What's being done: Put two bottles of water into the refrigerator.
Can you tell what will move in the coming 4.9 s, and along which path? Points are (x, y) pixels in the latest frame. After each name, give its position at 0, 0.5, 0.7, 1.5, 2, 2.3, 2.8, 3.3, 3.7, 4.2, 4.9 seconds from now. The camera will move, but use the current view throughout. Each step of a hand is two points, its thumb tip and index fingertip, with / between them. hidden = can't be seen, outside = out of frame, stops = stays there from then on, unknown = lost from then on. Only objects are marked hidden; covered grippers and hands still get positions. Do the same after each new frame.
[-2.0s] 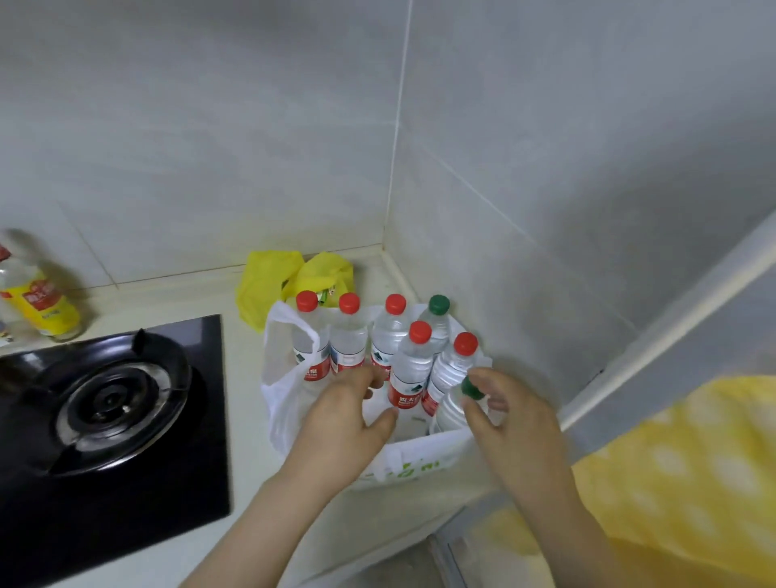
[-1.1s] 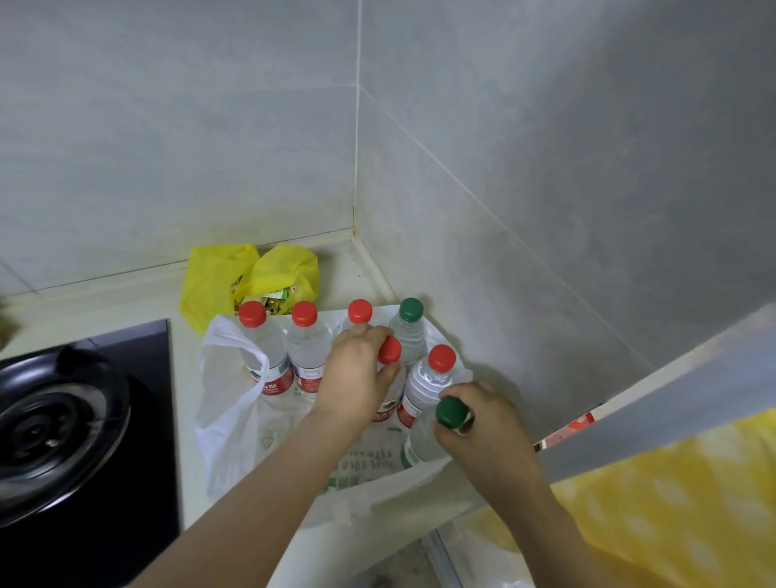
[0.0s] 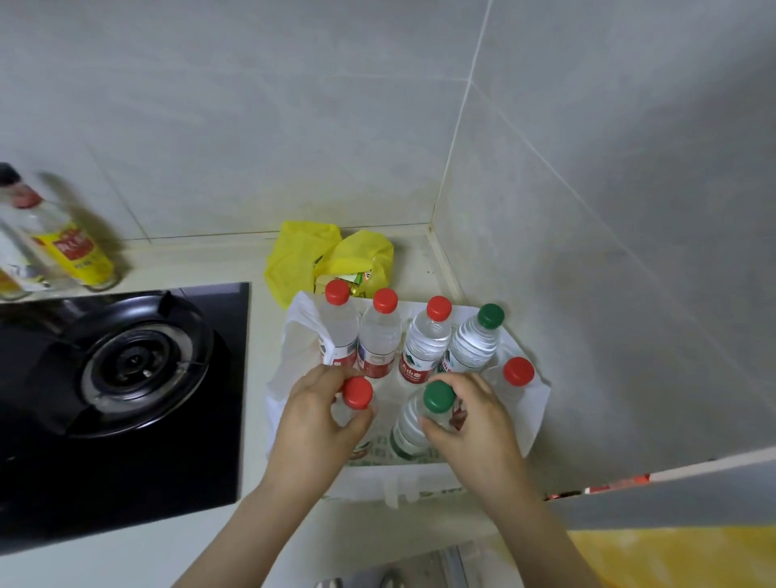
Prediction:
red-capped water bottle: (355, 421) (354, 421) (355, 420) (334, 339) (131, 181) hidden hidden hidden hidden hidden hidden
green-capped water bottle: (420, 422) (420, 421) (419, 420) (429, 330) (350, 99) hidden hidden hidden hidden hidden hidden
left hand: (374, 405)/(368, 383) (379, 438)/(355, 382) (380, 439)/(356, 385) (354, 363)/(332, 313) (148, 127)/(69, 11) unknown
right hand: (422, 420)/(426, 383) (404, 443)/(420, 397) (403, 443)/(419, 401) (404, 353)/(430, 298) (294, 83)/outside unknown

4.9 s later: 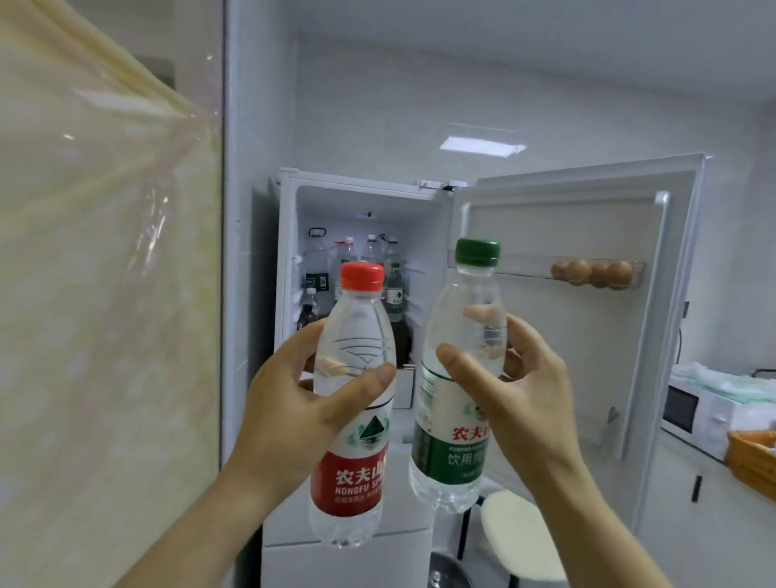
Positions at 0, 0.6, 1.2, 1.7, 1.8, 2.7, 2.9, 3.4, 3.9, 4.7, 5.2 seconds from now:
red-capped water bottle: (353, 405) (357, 351) (367, 323) (335, 300) (330, 298) (329, 290) (330, 288) (331, 291) (332, 292) (329, 289) (328, 287)
green-capped water bottle: (460, 378) (424, 331) (418, 311) (377, 291) (372, 289) (367, 285) (365, 286) (363, 291) (364, 292) (363, 291) (373, 293)
left hand: (388, 375)/(374, 331) (384, 326)/(369, 301) (382, 310)/(374, 291) (347, 288)/(342, 274) (341, 288)/(336, 274) (339, 282)/(331, 273) (342, 280)/(331, 273) (342, 282)/(328, 275) (336, 303)/(327, 297) (333, 300)/(324, 294) (345, 303)/(338, 298)
right hand: (446, 362)/(459, 320) (416, 318)/(425, 294) (412, 300)/(418, 285) (373, 282)/(380, 272) (369, 280)/(376, 271) (362, 275)/(371, 267) (360, 279)/(367, 271) (358, 284)/(364, 278) (359, 286)/(364, 280) (359, 286)/(364, 279) (366, 286)/(374, 282)

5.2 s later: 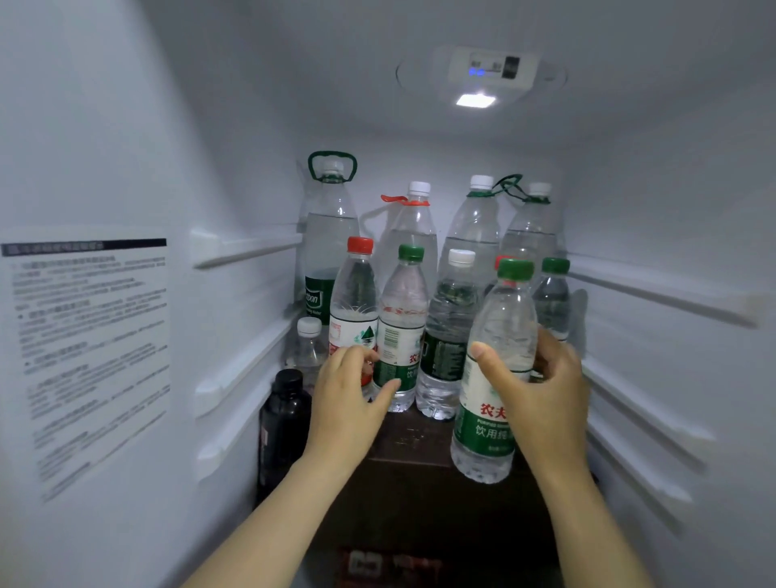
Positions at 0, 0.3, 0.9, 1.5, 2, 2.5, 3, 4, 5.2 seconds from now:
green-capped water bottle: (497, 373) (550, 370) (568, 361) (565, 360) (565, 360) (565, 360) hidden hidden hidden
left hand: (397, 379)/(379, 360) (408, 382)/(389, 357) (410, 389)/(408, 372) (423, 433)/(422, 400) outside outside unknown
right hand: (474, 346)/(497, 326) (526, 342)/(552, 331) (536, 356)/(592, 328) (549, 453)/(573, 402) outside outside unknown

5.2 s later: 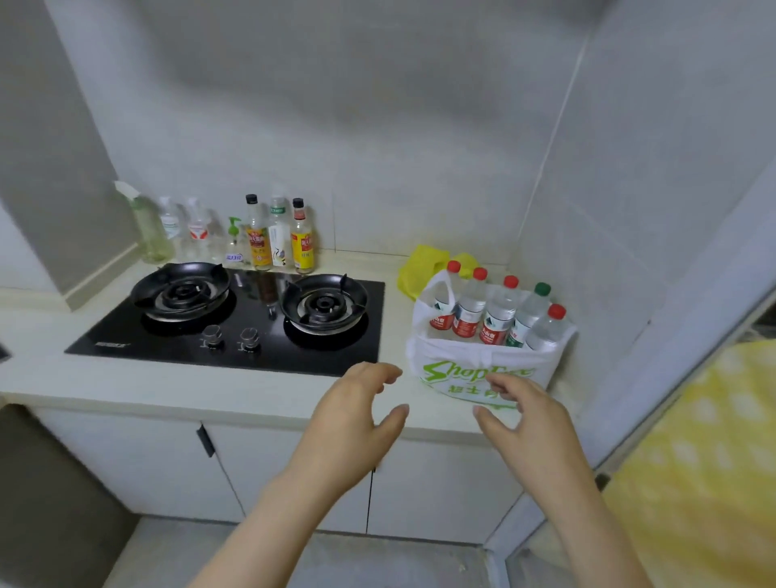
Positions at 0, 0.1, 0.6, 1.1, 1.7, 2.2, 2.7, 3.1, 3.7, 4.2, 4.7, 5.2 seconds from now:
red-capped water bottle: (444, 298) (444, 298) (444, 298) (444, 298) (446, 294) (445, 303) (459, 332) (460, 335) (457, 346) (454, 322) (446, 226) (433, 125)
red-capped water bottle: (470, 304) (470, 304) (470, 304) (470, 304) (471, 296) (471, 304) (487, 328) (488, 332) (488, 338) (488, 313) (485, 213) (478, 106)
left hand: (405, 401)/(405, 364) (407, 378)/(408, 347) (441, 307)/(440, 289) (467, 265)/(460, 253) (461, 261)/(457, 251) (459, 274)/(455, 267) (471, 298)/(469, 293) (474, 304)/(472, 298) (472, 331)/(469, 313) (470, 306)/(465, 284) (462, 209)/(454, 186) (451, 95)/(441, 79)
right hand: (476, 412)/(483, 379) (470, 392)/(477, 362) (486, 318)/(488, 297) (495, 285)/(496, 268) (478, 278)/(476, 265) (480, 288)/(476, 281) (491, 305)/(489, 299) (492, 315)/(493, 305) (483, 333)/(490, 314) (480, 307)/(489, 292) (474, 213)/(484, 191) (478, 87)/(479, 83)

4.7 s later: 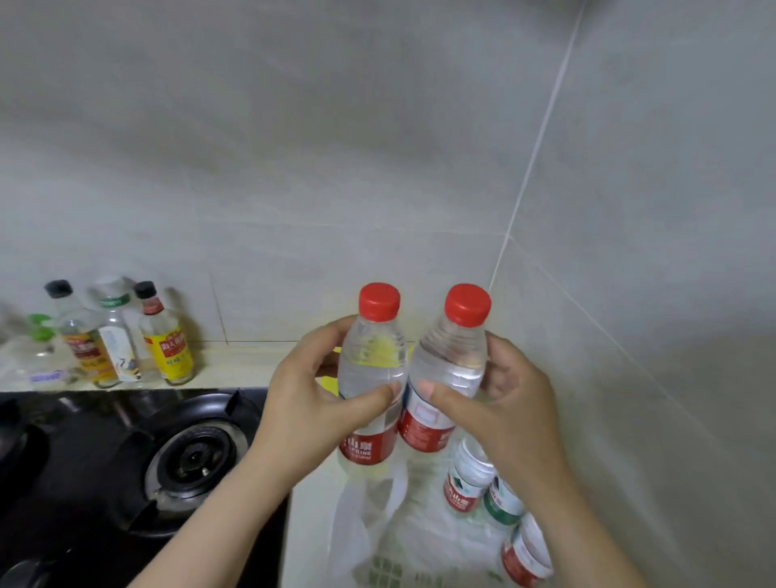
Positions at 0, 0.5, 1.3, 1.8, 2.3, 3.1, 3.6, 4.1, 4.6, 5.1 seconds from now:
red-capped water bottle: (372, 381) (302, 203) hidden hidden hidden hidden hidden hidden hidden hidden
red-capped water bottle: (444, 370) (414, 186) outside hidden hidden hidden hidden hidden hidden hidden
left hand: (395, 392)/(378, 329) (329, 167)/(308, 117) unknown
right hand: (422, 390)/(440, 341) (406, 148)/(410, 126) unknown

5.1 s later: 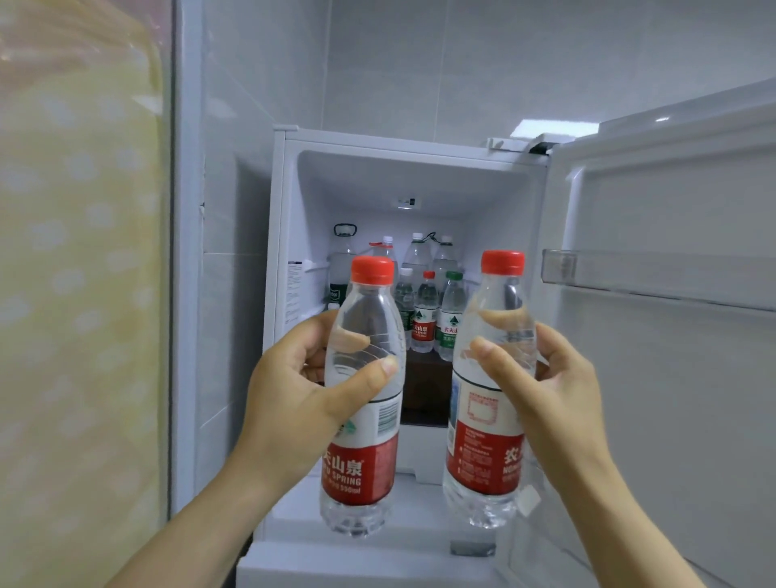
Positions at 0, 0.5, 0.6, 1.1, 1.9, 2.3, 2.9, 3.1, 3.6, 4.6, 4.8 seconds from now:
red-capped water bottle: (363, 398) (325, 324) (325, 323) (348, 306) (370, 309) (371, 311) (370, 311) (370, 311) (371, 311) (402, 313) (406, 314)
red-capped water bottle: (491, 390) (399, 316) (395, 312) (406, 301) (412, 309) (411, 308) (413, 312) (414, 312) (425, 313) stops
left hand: (391, 372)/(380, 322) (338, 309)/(339, 285) (338, 305)/(339, 285) (360, 293)/(356, 278) (382, 296)/(373, 286) (380, 303)/(371, 290) (377, 317)/(369, 305) (377, 317)/(368, 304) (378, 315)/(371, 304) (410, 315)/(403, 308) (412, 317)/(405, 308)
right hand: (481, 349)/(485, 319) (400, 295)/(415, 282) (395, 292)/(411, 281) (401, 283)/(416, 276) (405, 298)/(419, 292) (407, 309)/(420, 297) (404, 341)/(421, 323) (407, 341)/(425, 325) (417, 339)/(439, 332) (421, 345)/(437, 344) (422, 346)/(437, 345)

